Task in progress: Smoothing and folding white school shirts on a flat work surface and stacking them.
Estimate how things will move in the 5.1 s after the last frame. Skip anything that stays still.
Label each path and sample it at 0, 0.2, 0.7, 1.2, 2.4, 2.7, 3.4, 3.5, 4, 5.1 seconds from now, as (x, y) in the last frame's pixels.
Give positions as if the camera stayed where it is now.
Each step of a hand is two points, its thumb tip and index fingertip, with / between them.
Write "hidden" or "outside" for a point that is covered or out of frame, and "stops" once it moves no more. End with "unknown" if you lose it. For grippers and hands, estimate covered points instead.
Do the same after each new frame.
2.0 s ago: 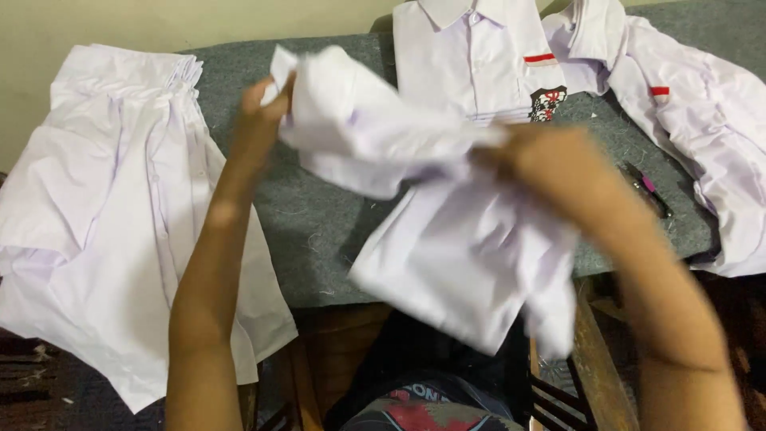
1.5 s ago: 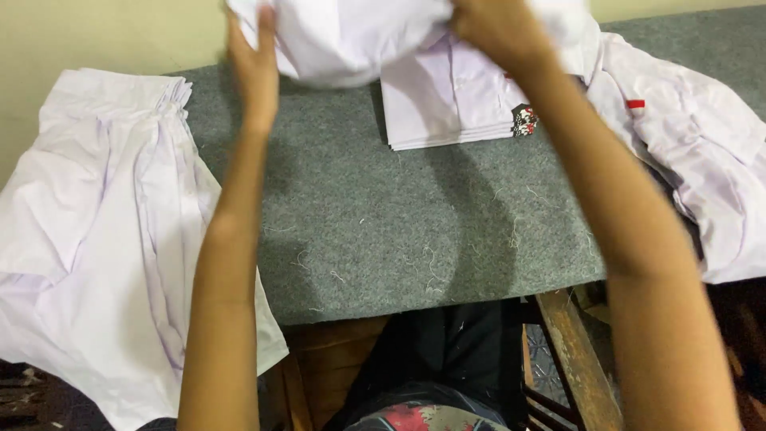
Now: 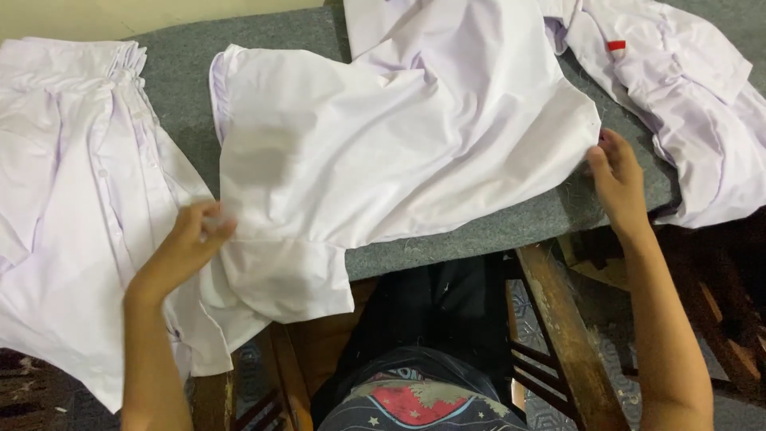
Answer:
white short-sleeved school shirt: (401, 150) (402, 148) (401, 158) (407, 167) (409, 155) (410, 143) (412, 144) (413, 139) (414, 138) (396, 122)
left hand: (233, 228)/(226, 216) (244, 192)/(232, 199) (234, 226)/(221, 232) (207, 207)/(206, 201) (235, 24)/(247, 65) (234, 3)/outside (237, 13)/(235, 27) (235, 10)/(235, 25) (234, 16)/(231, 38) (237, 212)/(220, 223)
right hand: (594, 150)/(600, 131) (595, 142)/(593, 158) (597, 178)/(607, 180) (584, 169)/(605, 140) outside/(552, 7) outside outside outside outside (590, 184)/(602, 176)

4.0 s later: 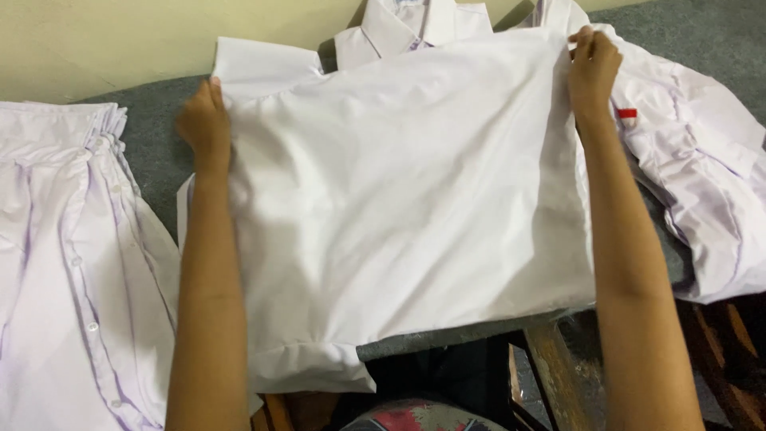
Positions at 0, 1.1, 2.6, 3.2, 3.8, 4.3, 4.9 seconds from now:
white short-sleeved school shirt: (407, 198) (386, 201) (384, 209) (387, 208) (378, 205) (383, 211) (385, 208)
left hand: (212, 79)/(210, 98) (215, 304)/(198, 310) (384, 284)/(393, 256) (470, 331)/(476, 288) (250, 305)/(246, 281) (270, 301)/(253, 273) (375, 289)/(361, 254)
right hand: (580, 28)/(573, 47) (592, 271)/(605, 264) (476, 358)/(493, 361) (541, 308)/(532, 285) (267, 328)/(252, 302) (483, 265)/(494, 237) (411, 258)/(405, 231)

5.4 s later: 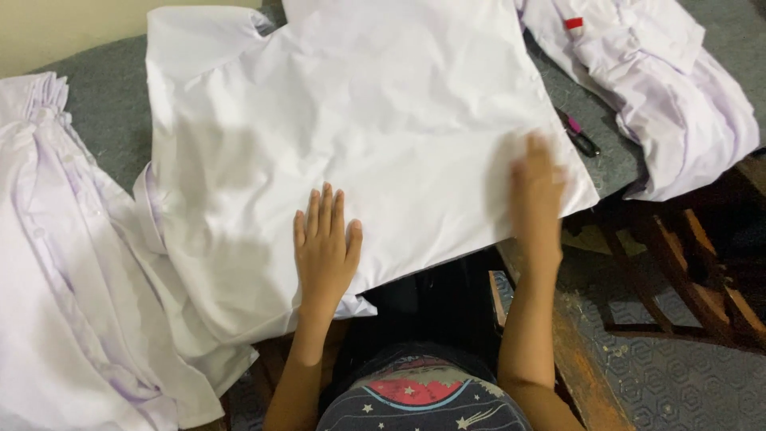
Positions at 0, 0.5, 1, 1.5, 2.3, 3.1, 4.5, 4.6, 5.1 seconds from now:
white short-sleeved school shirt: (359, 150) (356, 152) (361, 149) (355, 149) (351, 151) (359, 147) (362, 183) (360, 178) (363, 171)
left hand: (358, 224)/(340, 194) (358, 224)/(342, 194) (355, 236)/(348, 203) (223, 269)/(207, 240) (232, 261)/(208, 236) (352, 254)/(350, 223) (184, 318)/(190, 332) (190, 320)/(184, 325) (359, 163)/(347, 131)
right hand: (520, 174)/(525, 149) (541, 181)/(559, 165) (487, 209)/(490, 177) (244, 279)/(222, 249) (513, 183)/(526, 160) (515, 195)/(522, 169) (600, 259)/(608, 226) (584, 251)/(598, 229) (345, 191)/(330, 161)

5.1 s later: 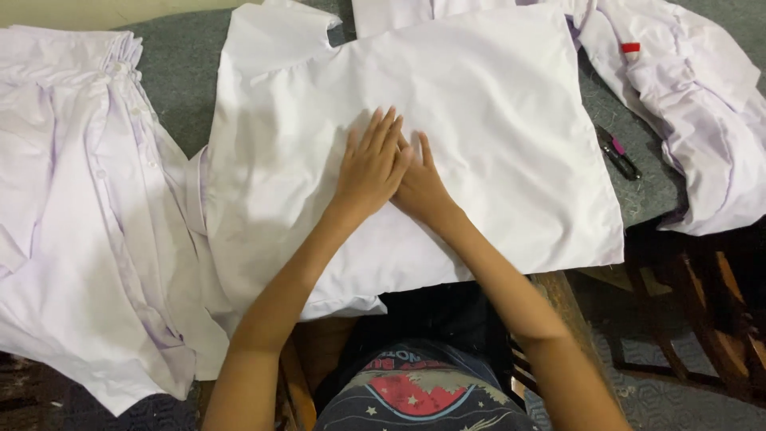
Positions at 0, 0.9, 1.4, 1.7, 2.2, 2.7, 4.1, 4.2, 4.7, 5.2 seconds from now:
left hand: (406, 152)/(399, 121) (431, 167)/(433, 132) (460, 170)/(461, 138) (490, 175)/(489, 139) (409, 97)/(405, 59) (402, 73)/(404, 39) (369, 63)/(369, 33) (364, 64)/(363, 33) (369, 63)/(364, 32) (419, 77)/(429, 42)
right hand: (386, 179)/(376, 149) (457, 177)/(455, 142) (519, 160)/(519, 135) (542, 147)/(555, 120) (528, 151)/(539, 116) (412, 93)/(417, 102) (577, 37)/(565, 36) (573, 40)/(566, 27) (476, 101)/(476, 68) (445, 128)/(438, 93)

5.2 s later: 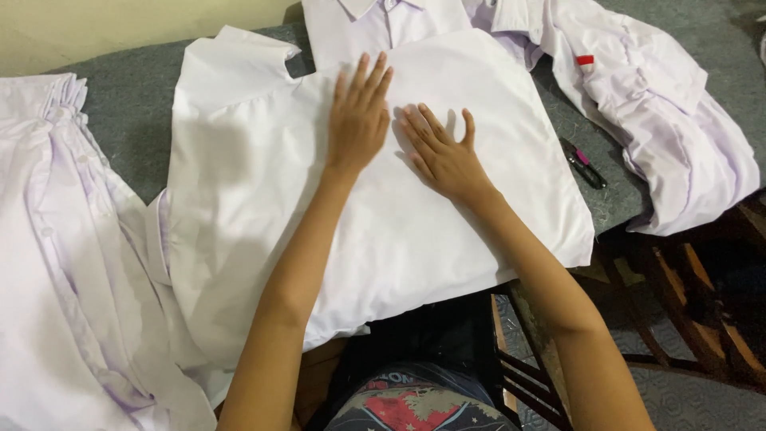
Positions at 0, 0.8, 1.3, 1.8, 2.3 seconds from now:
right hand: (411, 152)/(401, 117) (423, 111)/(430, 76) (517, 65)/(531, 45) (433, 99)/(427, 66) (419, 110)/(407, 78)

